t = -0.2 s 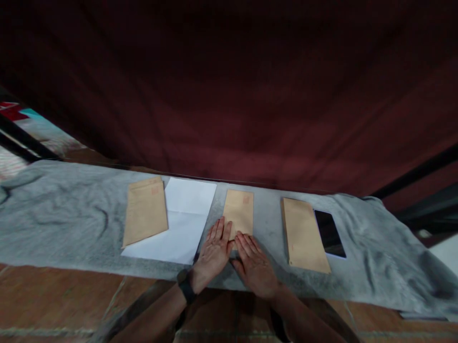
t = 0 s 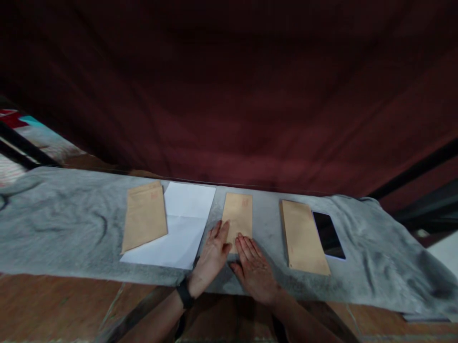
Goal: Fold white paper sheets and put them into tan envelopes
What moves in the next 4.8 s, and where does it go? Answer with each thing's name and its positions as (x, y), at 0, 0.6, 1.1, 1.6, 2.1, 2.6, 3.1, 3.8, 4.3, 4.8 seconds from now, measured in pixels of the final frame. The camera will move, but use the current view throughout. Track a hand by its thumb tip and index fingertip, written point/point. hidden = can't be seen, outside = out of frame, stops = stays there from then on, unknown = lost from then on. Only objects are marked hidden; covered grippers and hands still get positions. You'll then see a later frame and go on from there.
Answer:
tan envelope: (237, 222) (261, 208) (247, 214) (238, 223) (238, 224) (238, 226) (239, 223) (239, 227) (242, 225) (245, 225)
left hand: (225, 244)/(228, 223) (241, 229)/(234, 218) (244, 236)/(242, 230) (226, 239)/(225, 231) (247, 225)/(251, 215) (250, 216)/(252, 205) (247, 251)/(251, 234) (241, 283)/(248, 260) (241, 230)/(242, 216) unknown
right hand: (233, 264)/(235, 242) (261, 227)/(253, 223) (248, 244)/(236, 247) (242, 251)/(239, 234) (235, 261)/(238, 240) (241, 260)/(238, 244) (255, 246)/(247, 247) (241, 260)/(239, 240) (243, 289)/(243, 256) (244, 287)/(243, 257)

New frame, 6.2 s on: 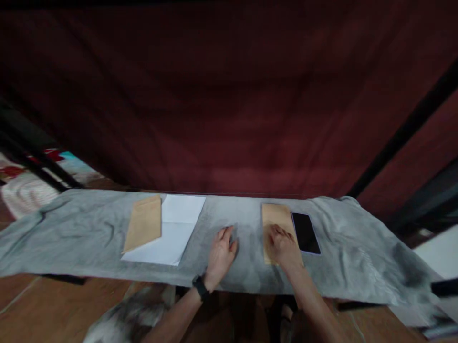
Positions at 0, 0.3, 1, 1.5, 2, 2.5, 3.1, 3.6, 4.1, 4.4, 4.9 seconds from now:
white paper sheet: (175, 226) (172, 228) (172, 227) (213, 231) (225, 229) stops
left hand: (232, 241)/(232, 227) (183, 246)/(183, 240) (185, 239)/(187, 242) (232, 248)/(235, 242) (233, 253)/(234, 237) (227, 248)/(227, 232) (214, 235)/(211, 224) (226, 222)/(231, 210) (218, 213)/(216, 204) (216, 215)/(214, 205) (217, 235)/(217, 220)
right hand: (271, 237)/(267, 231) (250, 242)/(245, 236) (230, 244)/(226, 239) (237, 233)/(241, 222) (243, 233)/(244, 222) (231, 243)/(232, 229) (236, 237)/(243, 224) (227, 218)/(229, 211) (235, 215)/(240, 206) (240, 215)/(247, 206) (230, 240)/(233, 225)

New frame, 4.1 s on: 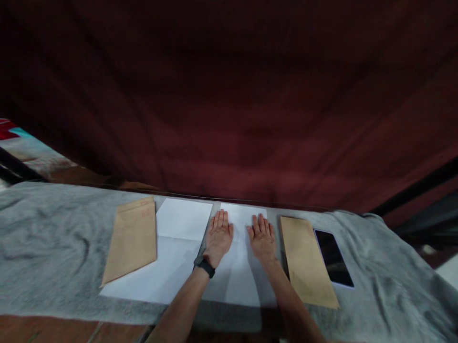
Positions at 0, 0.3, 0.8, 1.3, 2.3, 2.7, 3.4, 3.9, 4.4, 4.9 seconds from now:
white paper sheet: (241, 246) (242, 246) (242, 247) (241, 248) (240, 247) (240, 247) (240, 249) (242, 249) (242, 237) (242, 236)
left hand: (229, 226)/(226, 213) (227, 228)/(223, 215) (231, 257)/(229, 237) (223, 268)/(222, 248) (253, 313)/(258, 279) (257, 332)/(270, 305) (218, 252)/(217, 236) (216, 258)/(224, 245) (214, 245)/(207, 256) (213, 243)/(213, 230)
right hand: (250, 229)/(254, 217) (258, 231)/(264, 218) (248, 264)/(250, 244) (255, 271)/(259, 250) (239, 231)/(240, 219) (242, 224)/(244, 213) (241, 269)/(242, 249) (275, 269)/(256, 252) (273, 264)/(262, 255) (270, 250)/(269, 243)

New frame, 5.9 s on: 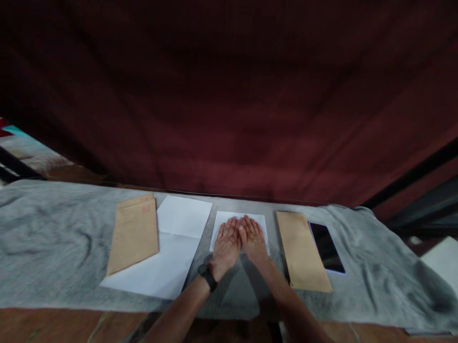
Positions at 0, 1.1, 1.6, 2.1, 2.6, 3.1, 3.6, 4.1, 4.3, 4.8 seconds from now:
white paper sheet: (240, 232) (240, 232) (249, 220) (240, 240) (232, 251) (236, 245) stops
right hand: (242, 230)/(241, 220) (247, 236)/(252, 222) (261, 218)/(254, 216) (257, 234)/(265, 215) (256, 234)/(253, 224) (264, 240)/(262, 229) (257, 240)/(255, 229) (240, 243)/(242, 228) (245, 242)/(251, 227) (252, 246)/(262, 231)

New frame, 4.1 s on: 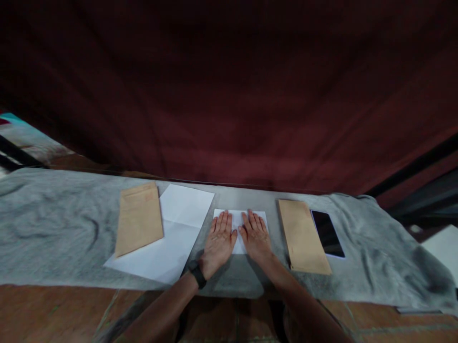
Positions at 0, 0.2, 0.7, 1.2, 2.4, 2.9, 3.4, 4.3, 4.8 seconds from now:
left hand: (233, 232)/(230, 216) (231, 231)/(225, 215) (231, 230)/(224, 212) (238, 243)/(243, 223) (240, 229)/(243, 214) (230, 228)/(226, 213) (233, 240)/(232, 220) (237, 252)/(233, 229) (254, 259)/(249, 235)
right hand: (242, 229)/(243, 215) (247, 228)/(252, 214) (254, 232)/(263, 218) (242, 242)/(242, 224) (243, 225)/(242, 214) (253, 229)/(259, 215) (253, 240)/(257, 221) (265, 239)/(268, 225) (266, 233)/(265, 228)

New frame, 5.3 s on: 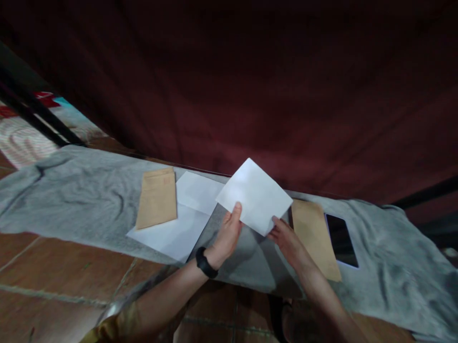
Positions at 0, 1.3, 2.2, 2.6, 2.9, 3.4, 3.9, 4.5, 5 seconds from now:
white paper sheet: (254, 196) (251, 224) stops
right hand: (277, 218)/(268, 214) (264, 224)/(261, 213) (253, 230)/(250, 216) (253, 249)/(250, 232) (252, 256)/(247, 242) (255, 258)/(247, 251) (255, 256)/(248, 253) (260, 230)/(253, 226) (255, 226)/(248, 214)

